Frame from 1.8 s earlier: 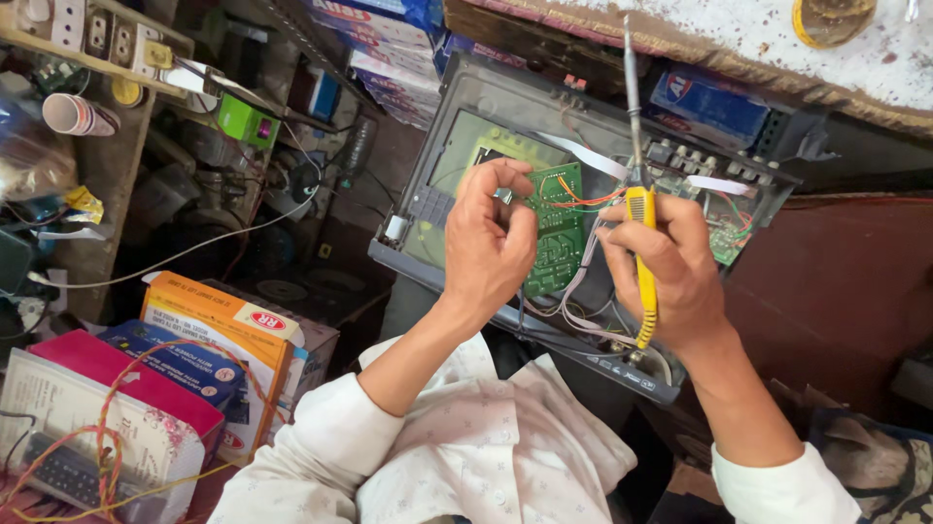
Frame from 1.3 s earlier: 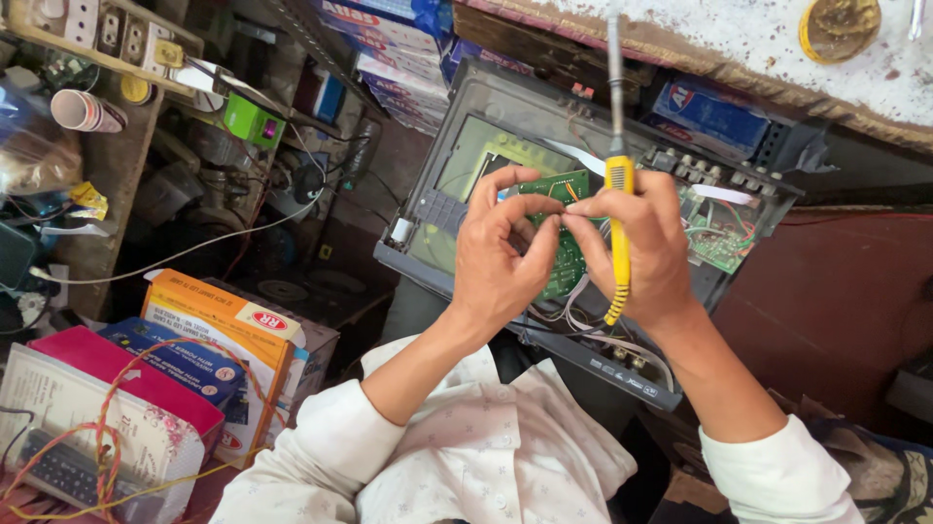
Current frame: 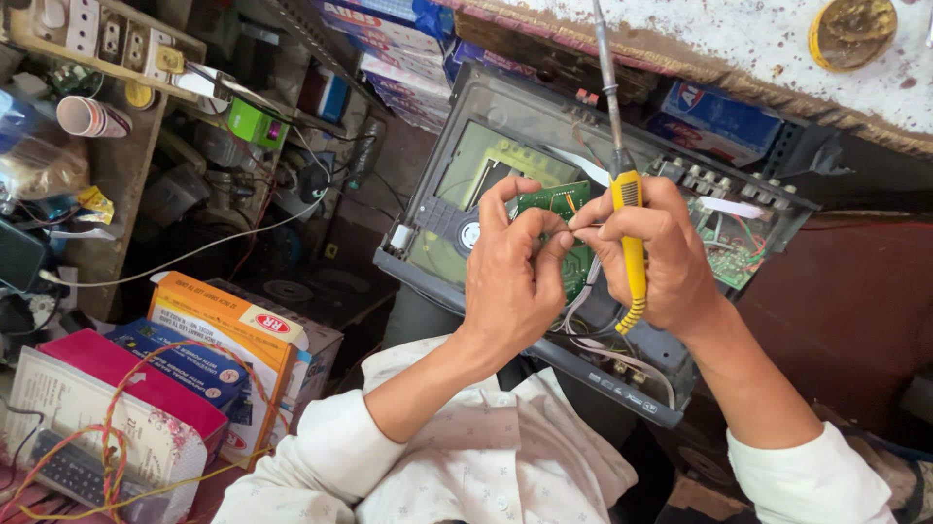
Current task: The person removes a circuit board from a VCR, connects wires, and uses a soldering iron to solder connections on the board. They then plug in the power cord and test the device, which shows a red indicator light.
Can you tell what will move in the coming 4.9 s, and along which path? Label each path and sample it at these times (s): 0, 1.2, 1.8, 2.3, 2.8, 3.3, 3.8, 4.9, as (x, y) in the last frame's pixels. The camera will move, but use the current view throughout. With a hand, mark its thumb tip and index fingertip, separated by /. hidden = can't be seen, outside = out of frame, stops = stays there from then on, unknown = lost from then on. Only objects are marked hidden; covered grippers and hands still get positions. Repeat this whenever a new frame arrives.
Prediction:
yellow soldering iron: (625, 183) (642, 164) (666, 160) (746, 198) (867, 367) (834, 389) (718, 196) (635, 160)
left hand: (566, 238)/(557, 232) (561, 227)/(553, 223) (559, 226)/(549, 226) (557, 215)/(546, 215) (558, 215)/(547, 219) (560, 220)/(548, 222) (554, 221)/(542, 220) (546, 216)/(534, 217)
right hand: (584, 227)/(613, 223) (582, 218)/(626, 200) (601, 211)/(649, 199) (734, 285)/(757, 214) outside/(895, 359) (900, 421)/(858, 392) (664, 235)/(674, 229) (573, 220)/(606, 195)

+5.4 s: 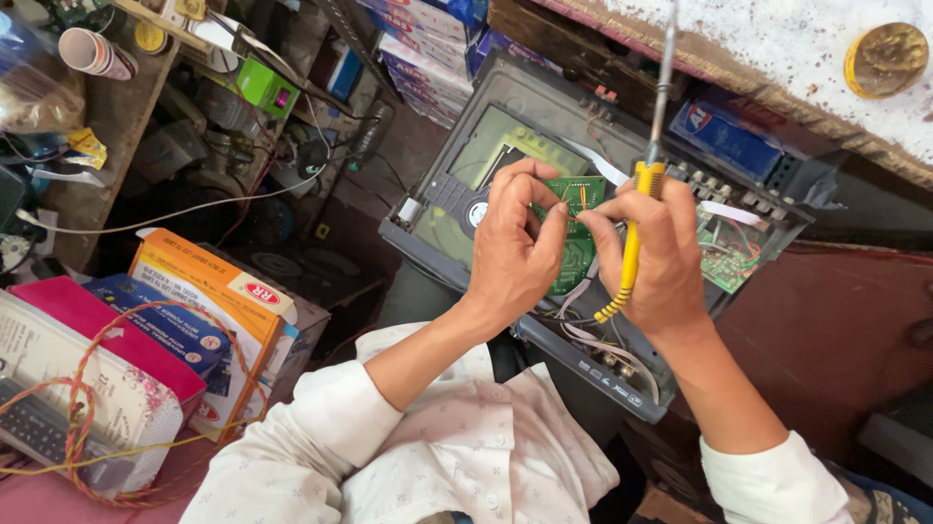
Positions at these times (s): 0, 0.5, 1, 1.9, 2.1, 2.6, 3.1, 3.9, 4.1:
yellow soldering iron: (650, 172) (654, 171) (674, 156) (672, 162) (665, 171) (659, 174) (715, 184) outside outside
round yellow flux tin: (885, 60) (885, 60) (885, 60) (885, 60) (885, 60) (885, 60) (885, 60) (873, 51) (848, 95)
left hand: (562, 210)/(550, 208) (562, 211)/(553, 207) (561, 210)/(553, 206) (565, 208)/(555, 207) (571, 206)/(558, 211) (569, 206)/(557, 211) (573, 204)/(556, 212) (577, 211)/(574, 205) (583, 219)/(576, 216)
right hand: (585, 220)/(616, 200) (597, 205)/(615, 198) (601, 190)/(634, 186) (595, 204)/(634, 200) (591, 212)/(630, 206) (588, 220)/(625, 209) (649, 238)/(670, 209) (828, 110)/(894, 86) (791, 138)/(888, 111)

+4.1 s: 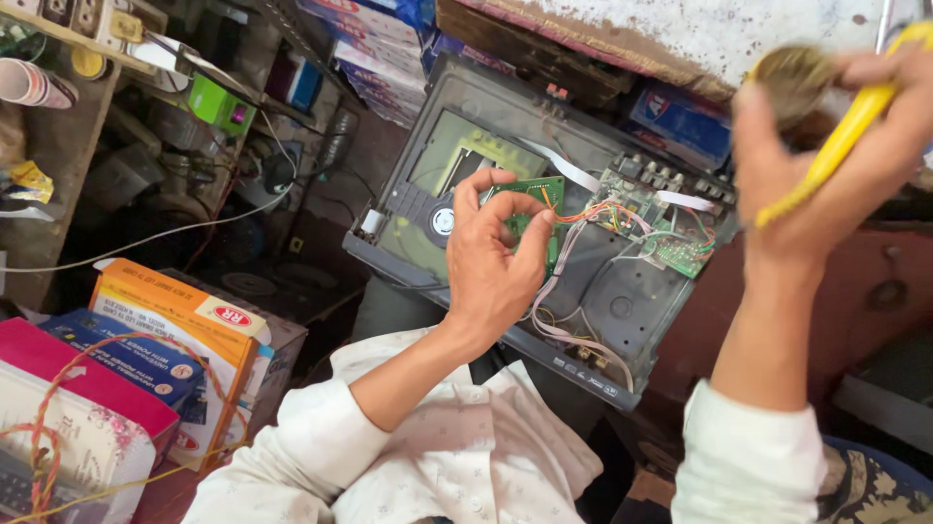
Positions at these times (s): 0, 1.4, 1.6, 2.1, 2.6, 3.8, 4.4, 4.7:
yellow soldering iron: (882, 90) (827, 180) (836, 155) (810, 229) (652, 302) (639, 298) stops
round yellow flux tin: (792, 84) (771, 135) (829, 69) (824, 79) stops
left hand: (548, 218)/(542, 215) (530, 218)/(516, 224) (531, 212)/(517, 223) stops
right hand: (744, 128)/(832, 98) (732, 170)/(787, 161) (794, 115)/(812, 100) (808, 261)/(791, 230) (669, 326)/(670, 306) (654, 321)/(654, 300) (667, 327)/(666, 304) (662, 323)/(659, 302)

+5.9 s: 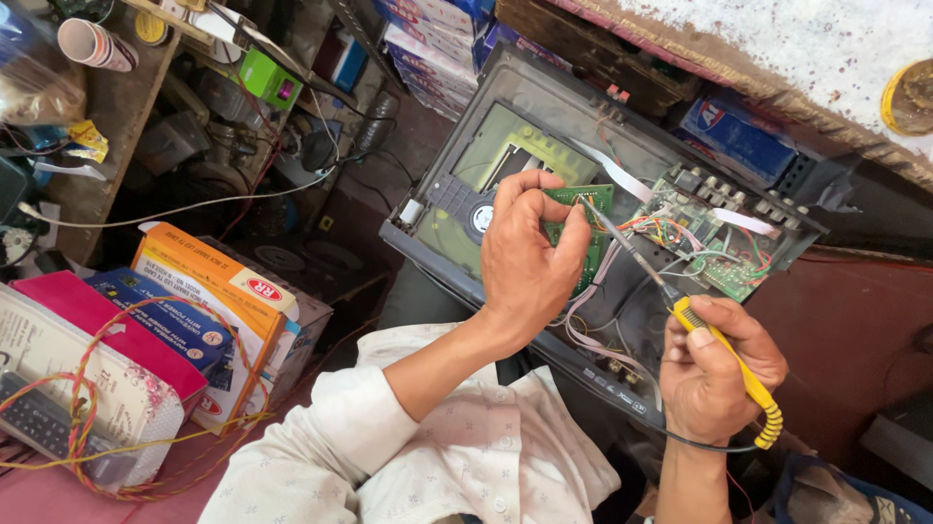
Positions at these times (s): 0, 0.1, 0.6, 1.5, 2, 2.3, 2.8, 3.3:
yellow soldering iron: (684, 310) (681, 309) (687, 310) (693, 311) (698, 317) (702, 319) (730, 320) (732, 422)
green and brown circuit board: (583, 237) (583, 237) (585, 237) (582, 237) (584, 240) (586, 242) (575, 246) (499, 265)
left hand: (581, 212)/(564, 225) (581, 212)/(564, 225) (581, 213)/(565, 226) (580, 211)/(564, 224) (574, 212)/(560, 222) (577, 211)/(561, 221) (573, 214)/(562, 217) (473, 352)/(503, 313)
right hand: (704, 338)/(703, 313) (703, 337)/(702, 313) (706, 334)/(703, 311) (712, 341)/(713, 317) (717, 348)/(718, 324) (721, 346)/(722, 324) (761, 358)/(761, 329) (625, 277)/(664, 254)

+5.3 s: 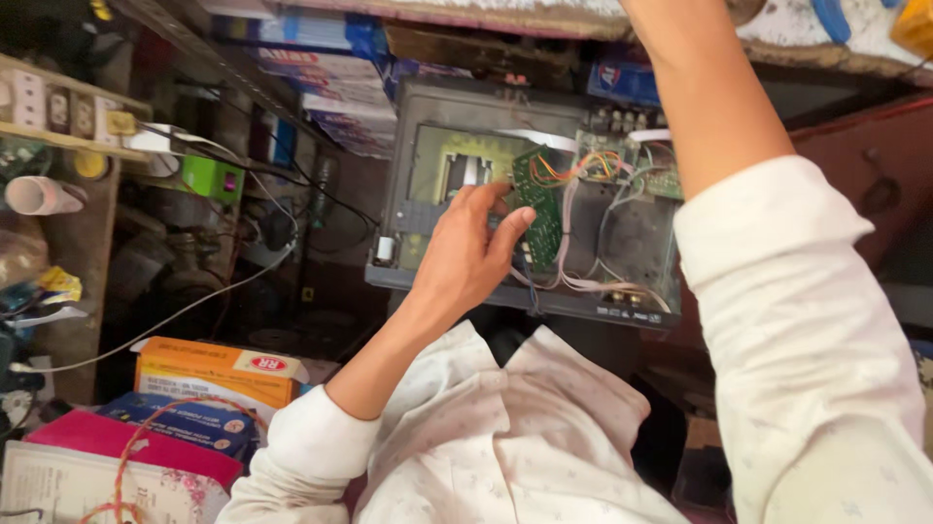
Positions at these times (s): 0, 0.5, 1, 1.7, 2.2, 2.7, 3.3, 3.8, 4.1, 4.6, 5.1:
green and brown circuit board: (538, 207) (535, 215) (556, 227) (613, 261) (600, 247) (605, 243) (598, 254) (581, 264) stops
folded picture card: hidden (828, 187) (655, 275) (612, 240) (633, 257) (624, 252) (606, 243) stops
black power cord with plug: hidden hidden hidden hidden hidden hidden hidden (497, 381) (509, 356) (389, 272) (370, 281)
left hand: (526, 219)/(507, 184) (524, 220)/(519, 190) (544, 238)/(547, 193) (615, 301)/(626, 277) (594, 275)/(600, 233) (615, 290)/(624, 271) (587, 291)/(623, 259) (483, 368)/(498, 365) (496, 343)/(505, 335) (373, 249)/(397, 255) (373, 246)/(370, 247)

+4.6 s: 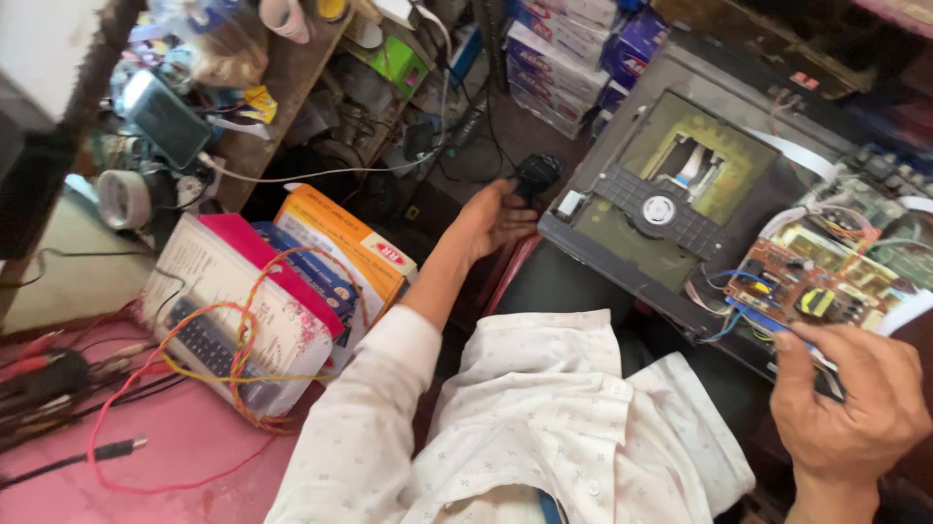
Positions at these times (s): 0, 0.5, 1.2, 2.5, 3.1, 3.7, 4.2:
black power cord with plug: (519, 213) (494, 213) (439, 237) (433, 245) (432, 255) (436, 253) (395, 196)
left hand: (516, 183)/(533, 199) (511, 182)/(509, 181) (421, 213)/(435, 204) (412, 157)/(434, 149) (429, 177)/(438, 171) (438, 205)/(448, 180) (294, 99)/(356, 61)
right hand: (793, 352)/(808, 345) (788, 319)/(796, 323) (444, 248)/(454, 244) (471, 315)/(466, 304) (491, 272)/(484, 266) (481, 254)/(474, 238) (425, 245)/(431, 225)

